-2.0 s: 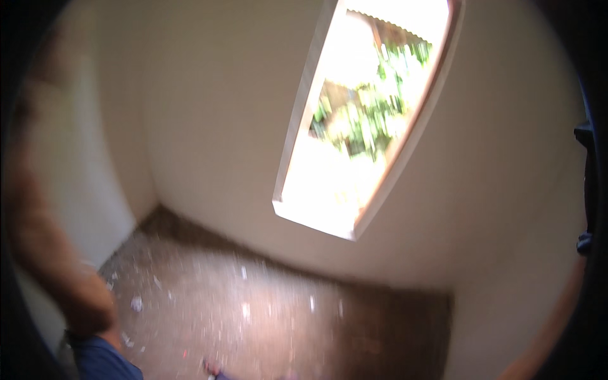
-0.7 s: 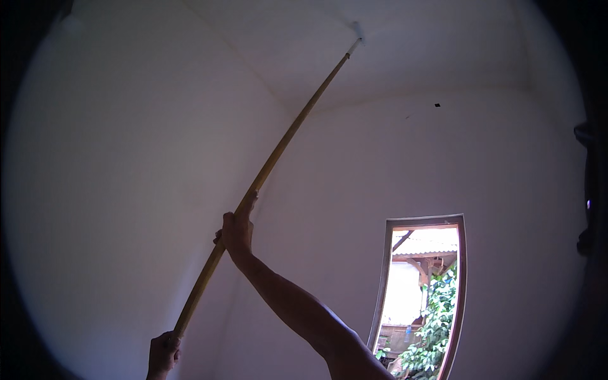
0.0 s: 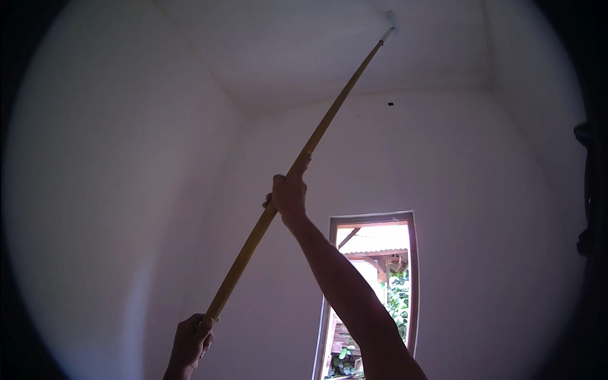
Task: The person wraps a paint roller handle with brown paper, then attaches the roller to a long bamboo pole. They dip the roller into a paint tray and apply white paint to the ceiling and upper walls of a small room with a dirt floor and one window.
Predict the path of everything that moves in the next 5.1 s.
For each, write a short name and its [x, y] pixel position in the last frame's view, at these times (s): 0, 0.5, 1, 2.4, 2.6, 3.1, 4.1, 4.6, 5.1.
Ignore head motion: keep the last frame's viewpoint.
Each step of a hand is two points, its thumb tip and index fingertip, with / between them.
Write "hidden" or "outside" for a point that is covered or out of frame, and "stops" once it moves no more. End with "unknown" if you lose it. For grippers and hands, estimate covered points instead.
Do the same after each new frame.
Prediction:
paint roller on long bamboo pole: [306, 155] [376, 149] [353, 143] [222, 167] [217, 167] [220, 161] [346, 188] hidden hidden
left hand: [211, 319]/[217, 324] [289, 289]/[294, 292] [263, 269]/[268, 267] [152, 352]/[164, 360] [150, 350]/[155, 356] [136, 327]/[140, 329] [278, 318]/[280, 326] unknown
right hand: [279, 178]/[310, 156] [367, 126]/[396, 113] [357, 107]/[385, 100] [197, 201]/[226, 174] [190, 204]/[217, 179] [191, 189]/[222, 167] [345, 177]/[370, 158] unknown

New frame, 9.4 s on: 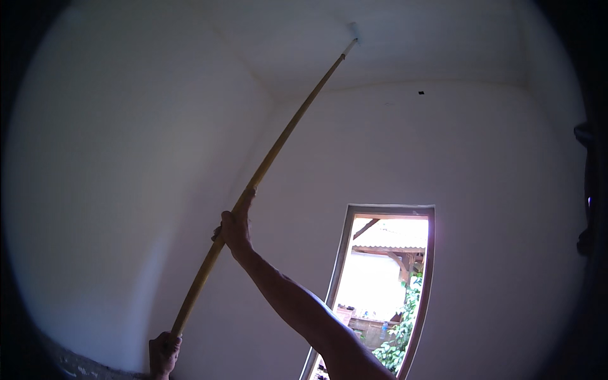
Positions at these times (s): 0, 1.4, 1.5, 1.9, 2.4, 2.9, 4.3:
paint roller on long bamboo pole: [256, 181] [317, 199] [325, 200] [332, 197] [295, 206] [263, 209] [241, 206]
left hand: [179, 337]/[178, 340] [274, 266]/[280, 267] [280, 266]/[287, 267] [289, 264]/[296, 263] [256, 281]/[258, 280] [228, 277]/[231, 280] [215, 264]/[216, 266]
right hand: [225, 216]/[254, 191] [329, 188]/[352, 174] [338, 186]/[358, 172] [347, 183]/[355, 179] [292, 216]/[309, 203] [256, 226]/[268, 213] [234, 218]/[244, 208]

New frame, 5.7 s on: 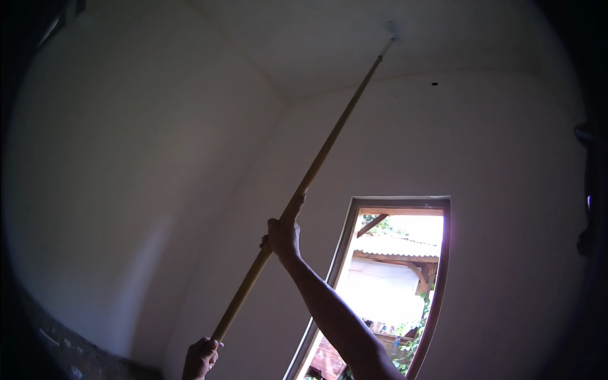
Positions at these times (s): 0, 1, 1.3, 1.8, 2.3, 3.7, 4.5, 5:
paint roller on long bamboo pole: [303, 188] [285, 180] [336, 175] [469, 173] [559, 185] [436, 200] [335, 213] [339, 210]
left hand: [214, 341]/[221, 349] [192, 330]/[190, 337] [227, 328]/[225, 335] [350, 355]/[345, 363] [505, 343]/[493, 341] [338, 350]/[331, 359] [286, 335]/[283, 347] [279, 331]/[278, 340]
right hand: [272, 223]/[303, 200] [251, 213]/[260, 205] [301, 208]/[322, 194] [439, 197]/[465, 172] [542, 174]/[549, 159] [410, 224]/[435, 199] [315, 238]/[335, 218] [318, 237]/[337, 218]

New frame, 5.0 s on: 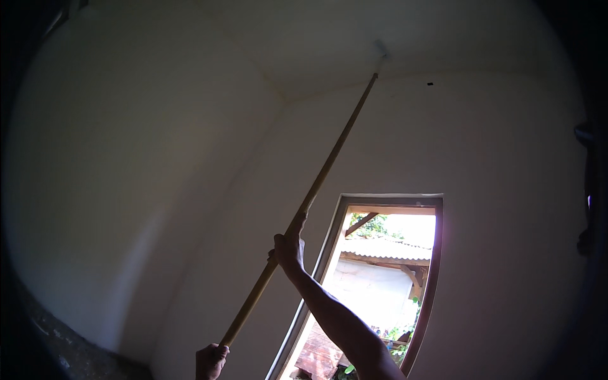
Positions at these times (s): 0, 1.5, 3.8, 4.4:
right hand: [278, 238]/[306, 216] [550, 67]/[548, 72] unknown

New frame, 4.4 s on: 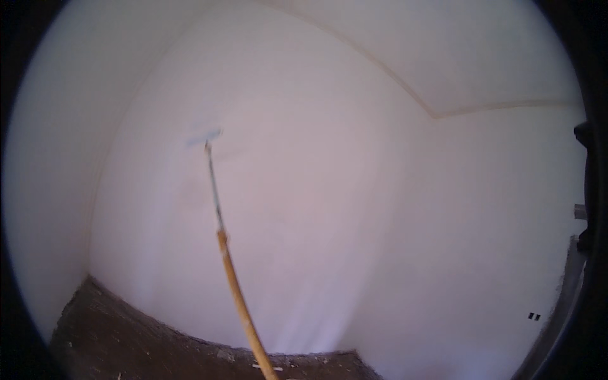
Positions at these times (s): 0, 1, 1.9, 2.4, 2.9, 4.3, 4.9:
paint roller on long bamboo pole: [244, 318] outside outside outside outside hidden hidden

